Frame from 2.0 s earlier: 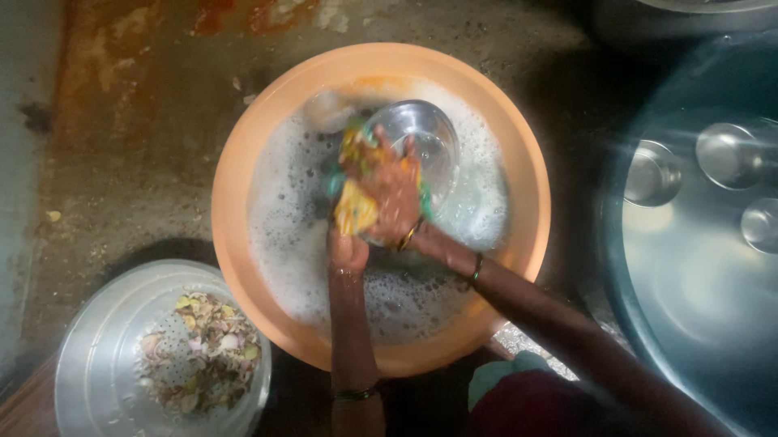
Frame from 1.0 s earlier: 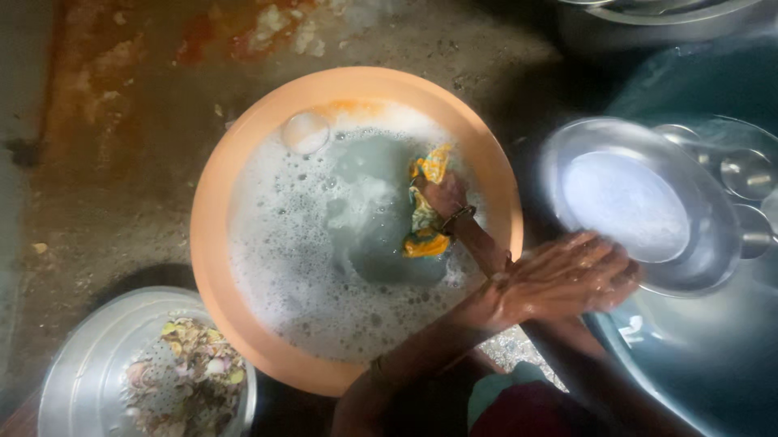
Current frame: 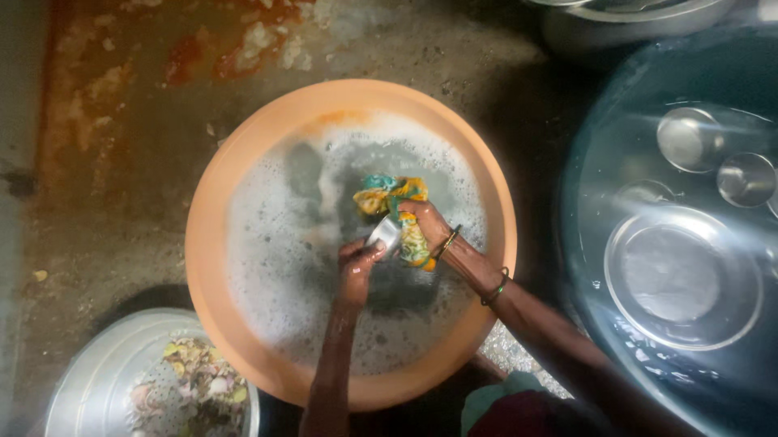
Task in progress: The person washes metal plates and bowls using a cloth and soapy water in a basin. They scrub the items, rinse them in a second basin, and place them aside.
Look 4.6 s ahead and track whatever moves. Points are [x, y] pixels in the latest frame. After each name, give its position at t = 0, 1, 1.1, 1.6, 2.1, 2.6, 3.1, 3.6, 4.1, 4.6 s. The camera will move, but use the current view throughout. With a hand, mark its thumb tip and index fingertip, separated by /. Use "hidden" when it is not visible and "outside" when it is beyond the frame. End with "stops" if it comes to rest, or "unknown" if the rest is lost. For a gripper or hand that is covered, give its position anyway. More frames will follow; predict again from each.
yellow and green cloth: [399, 212] [422, 225] [421, 226] [427, 227] [428, 222] [410, 215] [405, 212] [410, 221] [401, 233] [412, 222]
small steel bowl: [385, 235] [338, 208] [343, 207] [739, 337] stops
small steel bowl: hidden hidden hidden hidden [318, 223] [383, 234] [377, 232] [377, 197] [363, 213] [361, 215]
left hand: [377, 244]/[381, 237] [352, 216]/[346, 209] [368, 208]/[354, 198] [375, 212]/[357, 196] [318, 231]/[312, 240] [329, 226]/[336, 220] [345, 244]/[363, 239] [356, 203]/[351, 196] [355, 205]/[355, 186] [343, 214]/[347, 212]
right hand: [392, 208]/[380, 206] [405, 232]/[404, 214] [400, 237]/[399, 218] [395, 236]/[392, 213] [400, 229]/[402, 209] [398, 192]/[384, 189] [390, 206]/[395, 193] [387, 233]/[375, 213] [385, 251]/[366, 230] [388, 222]/[392, 206]

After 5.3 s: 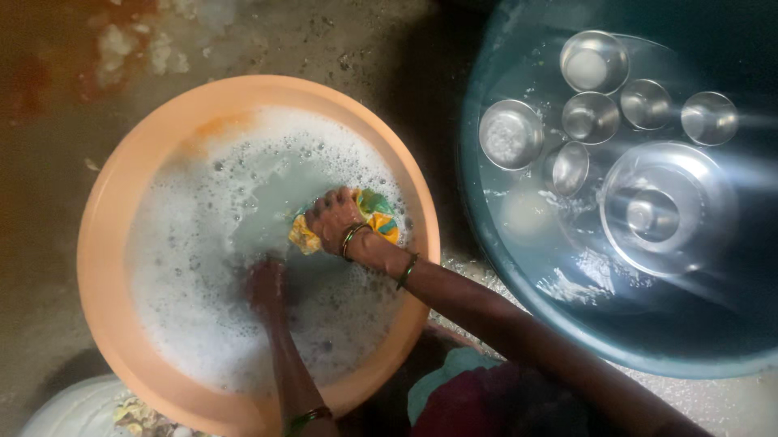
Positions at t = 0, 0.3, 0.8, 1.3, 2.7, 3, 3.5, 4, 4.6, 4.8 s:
yellow and green cloth: [346, 222] [349, 221] [329, 202] [312, 232] [299, 272] [317, 194] [320, 222] [331, 204] [306, 170] [289, 190]
deep steel plate: hidden hidden [161, 316] [306, 211] [271, 235] [251, 191] [258, 226] [261, 235] [307, 234] [320, 252]
left hand: [272, 261]/[251, 260] [231, 279]/[212, 288] [172, 333]/[139, 334] [257, 253]/[249, 245] [219, 275]/[238, 249] [235, 258]/[241, 246] [205, 275]/[213, 258] [198, 280]/[215, 252] [253, 252]/[253, 248] [252, 247]/[255, 241]
right hand: [325, 231]/[318, 214] [327, 227]/[320, 210] [306, 214]/[305, 177] [296, 274]/[280, 232] [274, 289]/[255, 279] [308, 196]/[305, 169] [310, 227]/[287, 208] [300, 219]/[298, 184] [268, 169]/[278, 158] [262, 191]/[265, 163]

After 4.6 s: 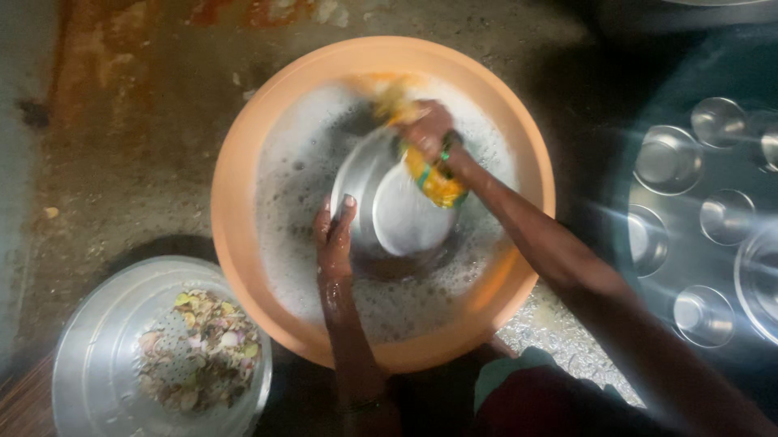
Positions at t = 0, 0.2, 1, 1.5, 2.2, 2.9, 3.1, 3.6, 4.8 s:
yellow and green cloth: [419, 146] [395, 159] [442, 190] [447, 198] [402, 150] [450, 136] [449, 156] [403, 204] [399, 192]
deep steel plate: [399, 204] [409, 223] [667, 192] [707, 290] stops
deep steel plate: hidden hidden hidden hidden [380, 174] [380, 165] [378, 194] [390, 168] [408, 192]
left hand: [349, 202]/[344, 200] [355, 195]/[353, 193] [659, 313]/[664, 278] [389, 200]/[361, 187] [360, 197]/[358, 189] [301, 205]/[314, 223] [303, 210]/[311, 186] [349, 202]/[347, 190] [350, 187]/[351, 195]
right hand: [389, 132]/[397, 127] [374, 151]/[384, 128] [421, 174]/[434, 171] [428, 195]/[424, 170] [401, 131]/[413, 91] [453, 88]/[442, 94] [442, 158]/[454, 131] [371, 224]/[369, 206] [369, 196]/[369, 138]

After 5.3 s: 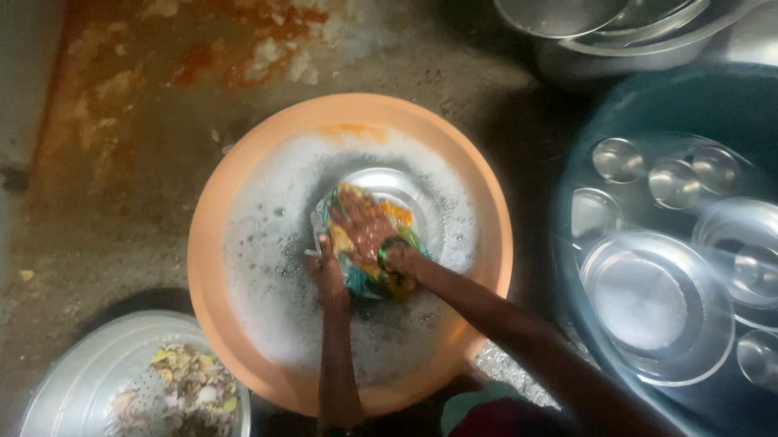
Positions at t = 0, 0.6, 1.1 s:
yellow and green cloth: [365, 243] [417, 258] [413, 255]
deep steel plate: [382, 227] [333, 188] [596, 251]
left hand: [325, 237]/[331, 251] [327, 268]/[316, 252] [556, 208]/[531, 175]
right hand: [342, 255]/[330, 205] [382, 262]/[368, 243] [384, 253]/[381, 240]

